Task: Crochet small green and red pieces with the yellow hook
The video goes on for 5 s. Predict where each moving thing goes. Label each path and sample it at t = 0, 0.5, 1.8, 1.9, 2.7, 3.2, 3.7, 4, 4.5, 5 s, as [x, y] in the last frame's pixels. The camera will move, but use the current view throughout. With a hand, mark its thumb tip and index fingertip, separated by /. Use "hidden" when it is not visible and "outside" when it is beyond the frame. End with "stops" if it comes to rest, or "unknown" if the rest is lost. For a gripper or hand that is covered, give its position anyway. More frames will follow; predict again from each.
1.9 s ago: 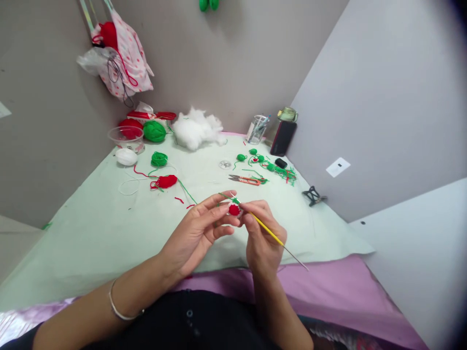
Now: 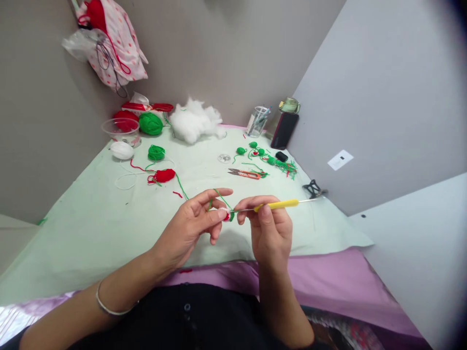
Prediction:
yellow crochet hook: [277, 205] [272, 242] [275, 210] [272, 205] [245, 256] [265, 230] [277, 213] [280, 213] [285, 235] [247, 256]
left hand: [232, 208]/[234, 192] [233, 212]/[230, 192] [234, 209]/[238, 195] [234, 208]/[238, 194] [234, 212]/[231, 185] [237, 210]/[235, 189] [234, 208]/[237, 195] [231, 209]/[233, 195] [228, 209]/[227, 186] [234, 213]/[230, 190]
right hand: [263, 204]/[248, 206] [243, 226]/[230, 219] [251, 205]/[243, 203] [257, 203]/[247, 203] [234, 223]/[224, 214] [237, 215]/[228, 207] [251, 206]/[241, 204] [259, 210]/[245, 209] [253, 224]/[239, 218] [233, 224]/[224, 216]

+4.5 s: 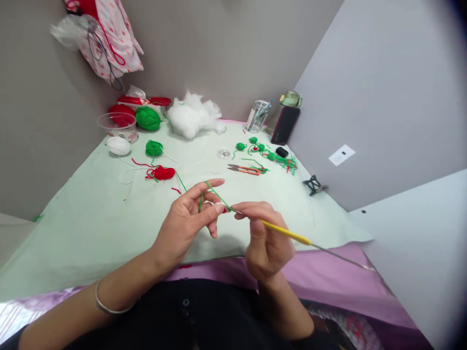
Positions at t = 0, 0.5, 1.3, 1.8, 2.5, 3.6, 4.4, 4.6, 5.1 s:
yellow crochet hook: [285, 231] [246, 252] [281, 209] [279, 207] [270, 218] [256, 244] [276, 205] [273, 238] [270, 214]
left hand: [227, 205]/[225, 182] [233, 209]/[229, 185] [229, 201]/[233, 190] [231, 208]/[234, 193] [235, 208]/[236, 189] [232, 210]/[230, 186] [231, 207]/[232, 189] [230, 209]/[229, 187] [232, 207]/[233, 188]
right hand: [252, 220]/[238, 214] [232, 220]/[223, 211] [255, 204]/[245, 202] [258, 206]/[245, 206] [245, 206]/[233, 204] [233, 222]/[223, 211] [261, 204]/[246, 206] [243, 222]/[231, 215] [248, 207]/[236, 205]

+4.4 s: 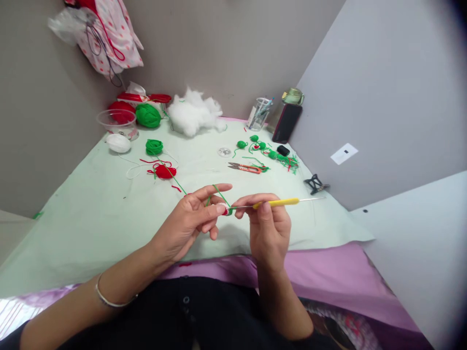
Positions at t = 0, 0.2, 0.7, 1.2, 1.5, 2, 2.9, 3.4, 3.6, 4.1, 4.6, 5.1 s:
yellow crochet hook: [278, 203] [274, 236] [272, 212] [267, 210] [275, 201] [242, 247] [277, 212] [283, 212] [275, 245] [273, 237] [277, 234] [279, 203]
left hand: [232, 205]/[233, 187] [231, 207]/[230, 185] [233, 205]/[234, 186] [230, 204]/[233, 189] [230, 204]/[234, 190] [232, 203]/[234, 186] [234, 205]/[236, 187] [233, 207]/[230, 180] [233, 204]/[227, 178] [235, 204]/[229, 179] [236, 206]/[228, 178] [232, 208]/[226, 177]
right hand: [263, 202]/[247, 204] [244, 220]/[232, 212] [249, 205]/[237, 203] [248, 204]/[237, 202] [261, 200]/[248, 201] [233, 216]/[224, 208] [249, 204]/[237, 201] [262, 206]/[247, 203] [249, 223]/[239, 211] [247, 218]/[235, 207] [249, 216]/[236, 207] [262, 202]/[248, 204]

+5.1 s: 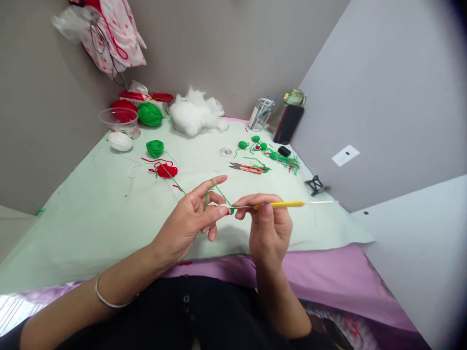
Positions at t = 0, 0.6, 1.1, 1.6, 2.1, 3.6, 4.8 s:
yellow crochet hook: [281, 204] [275, 215] [277, 209] [283, 213] [285, 227] [276, 201] [266, 208]
small green yarn ball: [155, 149] [155, 149] [155, 149] [155, 149] [155, 149] [150, 152] [147, 154]
left hand: [234, 208]/[228, 177] [234, 206]/[234, 184] stops
right hand: [264, 203]/[250, 204] [252, 207]/[239, 205] [253, 203]/[242, 202] [258, 208]/[244, 204] [256, 214]/[243, 208] [258, 201]/[245, 202] [244, 201]/[235, 200]

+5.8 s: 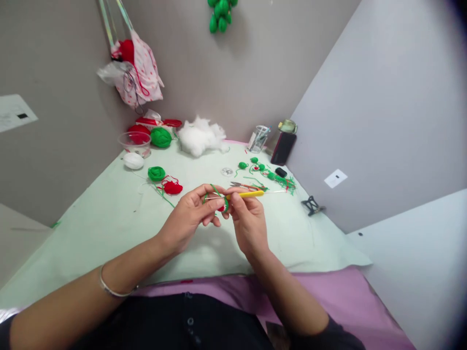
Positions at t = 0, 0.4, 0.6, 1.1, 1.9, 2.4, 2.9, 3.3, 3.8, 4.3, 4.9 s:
yellow crochet hook: [248, 194] [213, 181] [215, 182] [216, 186] [212, 185] [212, 184] [214, 185] [230, 181] [250, 197] [247, 195] [248, 220]
small red, white and green crochet piece: [223, 205] [198, 192] [201, 193] [200, 195] [201, 194] [200, 194] [200, 194] [208, 192] [212, 207] [201, 216] [191, 213]
left hand: [229, 198]/[228, 194] [204, 179]/[206, 177] [203, 180]/[208, 180] [203, 178]/[208, 181] [203, 181]/[208, 180] [205, 183]/[209, 183] [205, 183]/[208, 181] [208, 190]/[210, 175] [212, 201]/[213, 183] [203, 210]/[207, 187] [189, 206]/[199, 191]
right hand: [233, 192]/[225, 193] [199, 177]/[195, 186] [202, 180]/[196, 190] [203, 181]/[197, 187] [197, 182]/[196, 190] [197, 183]/[196, 189] [200, 183]/[198, 188] [211, 181]/[207, 178] [226, 196]/[216, 196] [234, 195]/[220, 205] [220, 212]/[201, 209]

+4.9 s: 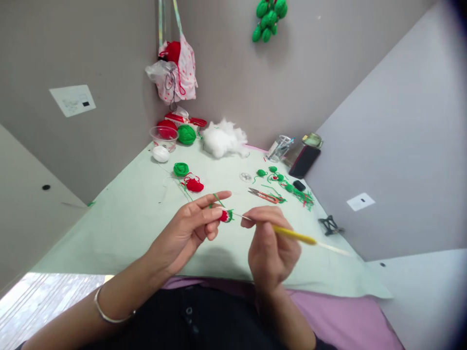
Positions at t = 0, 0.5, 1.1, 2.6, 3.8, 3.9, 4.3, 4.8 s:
yellow crochet hook: [292, 233] [274, 236] [281, 213] [255, 265] [250, 270] [286, 246] [256, 255] [280, 219]
small red, white and green crochet piece: [226, 216] [231, 215] [236, 219] hidden hidden [230, 221] [230, 221] [235, 221]
left hand: [228, 210]/[233, 195] [233, 210]/[236, 198] [239, 215]/[238, 197] [236, 224]/[230, 195] [238, 222]/[234, 199] [234, 215]/[235, 201] [240, 218]/[239, 199] [239, 218]/[240, 203]
right hand: [258, 220]/[243, 215] [247, 219]/[238, 212] [262, 210]/[251, 211] [236, 233]/[230, 225] [234, 233]/[227, 230] [252, 229]/[243, 223] [238, 225]/[233, 219] [256, 214]/[248, 213]

